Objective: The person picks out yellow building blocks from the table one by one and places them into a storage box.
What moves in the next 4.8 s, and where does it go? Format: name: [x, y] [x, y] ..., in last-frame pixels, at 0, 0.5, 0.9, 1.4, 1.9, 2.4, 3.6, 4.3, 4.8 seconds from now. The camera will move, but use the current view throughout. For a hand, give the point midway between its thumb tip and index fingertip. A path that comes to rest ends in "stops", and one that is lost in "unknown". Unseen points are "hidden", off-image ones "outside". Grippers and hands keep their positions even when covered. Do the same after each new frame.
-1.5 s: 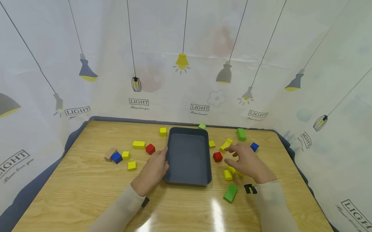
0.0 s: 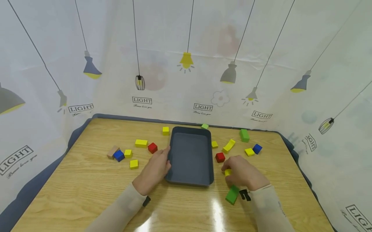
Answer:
yellow cylinder block: [228, 173] [223, 162] [209, 163] [196, 163] [188, 163] [172, 168] stops
right hand: [222, 173] [217, 161] [206, 160] [192, 162] [185, 162] [191, 160] [209, 153] [221, 158] [224, 163]

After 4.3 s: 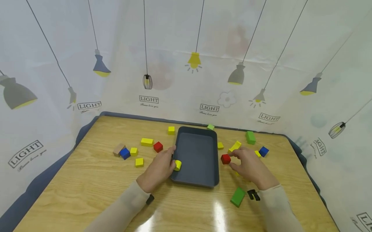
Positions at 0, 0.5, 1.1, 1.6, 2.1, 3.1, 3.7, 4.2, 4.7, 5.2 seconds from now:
yellow half-round block: [239, 169] [239, 169] [239, 169] [237, 169] [236, 168] [225, 148] [213, 140] [211, 140] stops
right hand: [227, 160] [230, 164] [231, 166] [230, 168] [231, 167] [220, 147] [209, 139] stops

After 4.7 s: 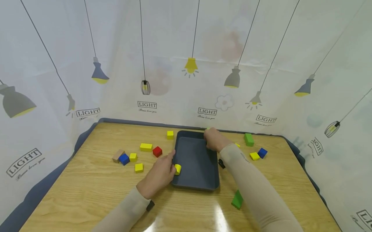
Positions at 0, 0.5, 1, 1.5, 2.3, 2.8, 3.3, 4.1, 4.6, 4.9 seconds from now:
yellow arch block: [232, 151] [232, 151] [232, 151] [232, 151] [234, 149] [233, 149] [234, 149] [232, 148] [229, 145] [225, 144]
right hand: [208, 142] [207, 139] [210, 138] [221, 142] [229, 146] [230, 147] [230, 148] [229, 145] [227, 142] [222, 142]

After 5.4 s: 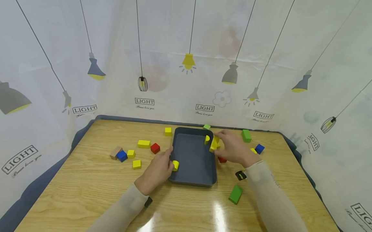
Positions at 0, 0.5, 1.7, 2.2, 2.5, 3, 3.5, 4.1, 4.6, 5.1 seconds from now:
yellow arch block: [214, 144] [209, 151] [208, 162] stops
right hand: [213, 141] [207, 148] [205, 159] [205, 157] [205, 154] [208, 149] [211, 145] [213, 142] stops

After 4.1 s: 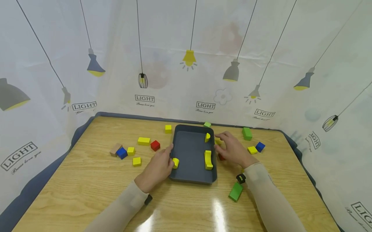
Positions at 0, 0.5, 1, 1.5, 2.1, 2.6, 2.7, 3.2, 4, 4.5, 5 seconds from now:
small yellow wedge block: [218, 141] [218, 141] [218, 141] [217, 142] [217, 142] [218, 142] [219, 142] [220, 141] [219, 148] [213, 160] [209, 170]
right hand: [214, 140] [215, 139] [214, 139] [214, 140] [215, 142] [216, 142] [217, 142] [218, 142] [217, 148] [211, 160] [208, 169]

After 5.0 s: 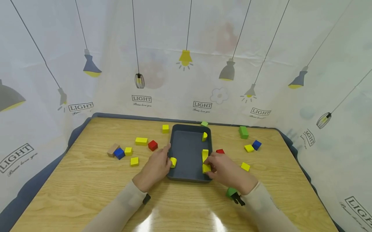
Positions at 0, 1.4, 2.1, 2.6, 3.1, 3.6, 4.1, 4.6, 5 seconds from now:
small yellow wedge block: [206, 168] [204, 176] stops
yellow triangular block: [249, 148] [249, 148] [249, 148] [249, 148] [249, 148] [248, 149] [247, 150] [245, 147] [239, 147]
right hand: [205, 168] [210, 161] [227, 148] [239, 145] [243, 144] [241, 147] [241, 147] [238, 145] [233, 145]

